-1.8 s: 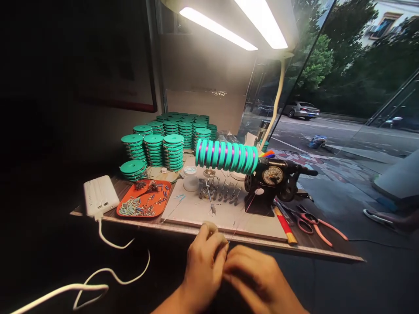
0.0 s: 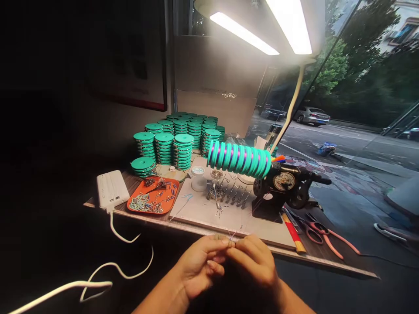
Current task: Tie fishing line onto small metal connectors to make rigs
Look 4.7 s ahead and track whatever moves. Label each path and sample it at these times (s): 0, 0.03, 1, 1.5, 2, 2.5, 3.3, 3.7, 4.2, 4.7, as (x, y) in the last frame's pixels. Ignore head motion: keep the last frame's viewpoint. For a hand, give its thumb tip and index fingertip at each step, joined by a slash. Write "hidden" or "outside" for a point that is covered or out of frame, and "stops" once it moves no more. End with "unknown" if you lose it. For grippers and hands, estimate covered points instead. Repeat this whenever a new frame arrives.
fishing line with small metal connector: (231, 242) (232, 242) (231, 243) (229, 245) (219, 229) (237, 251) (215, 229) (235, 251) stops
left hand: (234, 244)/(231, 246) (235, 244)/(232, 247) (231, 245)/(227, 247) (221, 246)/(231, 250) (224, 248)/(227, 250) (239, 253)/(235, 257) (217, 248)/(230, 244) (235, 251)/(231, 252) (241, 253)/(235, 260) (236, 249)/(236, 257)
right hand: (233, 257)/(225, 257) (232, 255)/(226, 258) (234, 261)/(226, 261) (226, 270)/(227, 281) (214, 227)/(211, 226) (231, 259)/(232, 269) (203, 223)/(206, 225) (241, 267)/(232, 266) (233, 268)/(240, 280) (239, 265)/(239, 277)

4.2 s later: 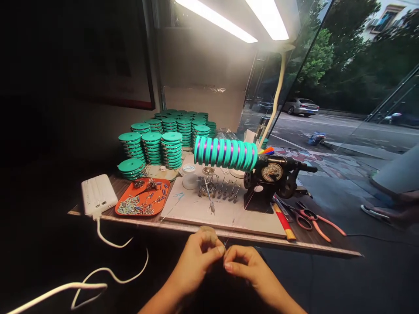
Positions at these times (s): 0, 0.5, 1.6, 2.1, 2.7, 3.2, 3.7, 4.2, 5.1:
fishing line with small metal connector: (225, 248) (224, 245) (226, 245) (222, 236) (218, 230) (217, 230) (219, 234) (220, 238) (221, 240)
left hand: (230, 248)/(224, 256) (225, 246)/(225, 253) (227, 246)/(227, 252) (221, 238)/(223, 242) (218, 232)/(219, 235) (217, 232)/(219, 234) (220, 234)/(218, 241) (218, 238)/(220, 245) (222, 241)/(219, 242)
right hand: (223, 265)/(231, 276) (227, 262)/(227, 274) (231, 258)/(228, 270) (227, 238)/(220, 237) (220, 231)/(217, 238) (219, 230)/(218, 239) (235, 232)/(227, 234) (225, 251)/(220, 258) (227, 230)/(225, 236)

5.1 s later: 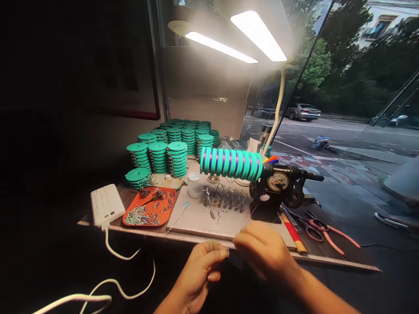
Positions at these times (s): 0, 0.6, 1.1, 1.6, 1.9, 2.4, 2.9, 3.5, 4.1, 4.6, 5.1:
fishing line with small metal connector: (229, 250) (236, 256) (236, 258) (239, 263) (240, 261) (239, 260) (239, 255) (234, 258) (234, 258) (236, 256) (237, 256)
left hand: (231, 252)/(227, 253) (238, 259)/(234, 261) (238, 257)/(236, 267) (239, 266)/(239, 265) (240, 262)/(240, 266) (239, 262)/(238, 267) (237, 259)/(237, 267) (238, 261)/(238, 266) (238, 263)/(239, 266) (236, 255)/(235, 266) (235, 257)/(233, 264)
right hand: (235, 240)/(233, 247) (237, 263)/(235, 271) (242, 266)/(240, 273) (245, 270)/(241, 269) (256, 257)/(252, 258) (250, 264)/(239, 256) (251, 259)/(238, 248) (242, 263)/(226, 259) (244, 266)/(229, 261) (245, 258)/(234, 247) (240, 255)/(238, 259)

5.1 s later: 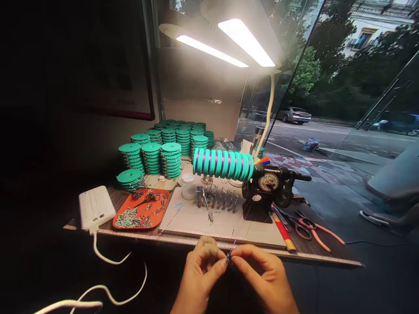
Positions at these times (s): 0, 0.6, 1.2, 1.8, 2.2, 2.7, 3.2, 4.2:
fishing line with small metal connector: (229, 258) (229, 257) (226, 260) (225, 254) (225, 256) (231, 261) (232, 256) (182, 251)
left hand: (228, 260)/(226, 267) (227, 264)/(227, 265) (223, 272)/(225, 264) (228, 257)/(225, 258) (226, 258)/(222, 257) (232, 266)/(227, 266) (234, 253)/(231, 264) (187, 254)/(175, 264)
right hand: (232, 257)/(231, 261) (231, 251)/(232, 261) (229, 254)/(230, 265) (228, 253)/(224, 257) (223, 269)/(216, 272) (247, 244)/(246, 259) (245, 240)/(241, 252) (169, 233)/(164, 228)

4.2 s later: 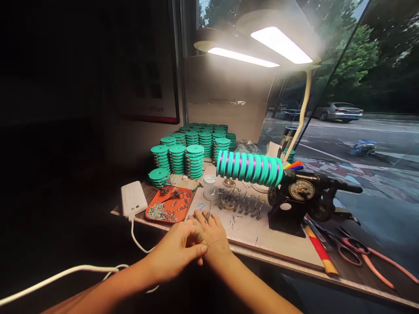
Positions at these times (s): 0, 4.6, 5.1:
pink-handled pliers: (370, 256) hidden (361, 253)
red and yellow stick tool: (321, 250) (321, 250) (312, 238)

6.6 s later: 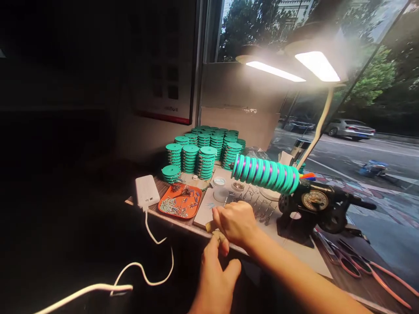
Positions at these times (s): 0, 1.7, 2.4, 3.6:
pink-handled scissors: (346, 258) (254, 293) (234, 286) (234, 284)
red and yellow stick tool: (213, 225) (323, 257) stops
fishing line with small metal connector: (219, 236) (212, 268) (206, 266) (207, 266)
left hand: (234, 263)/(228, 258) (216, 266)/(215, 272) (212, 264)/(212, 269) (211, 265)/(212, 267)
right hand: (215, 210)/(222, 222) outside/(268, 300) (252, 305)/(251, 295) (252, 307)/(250, 291)

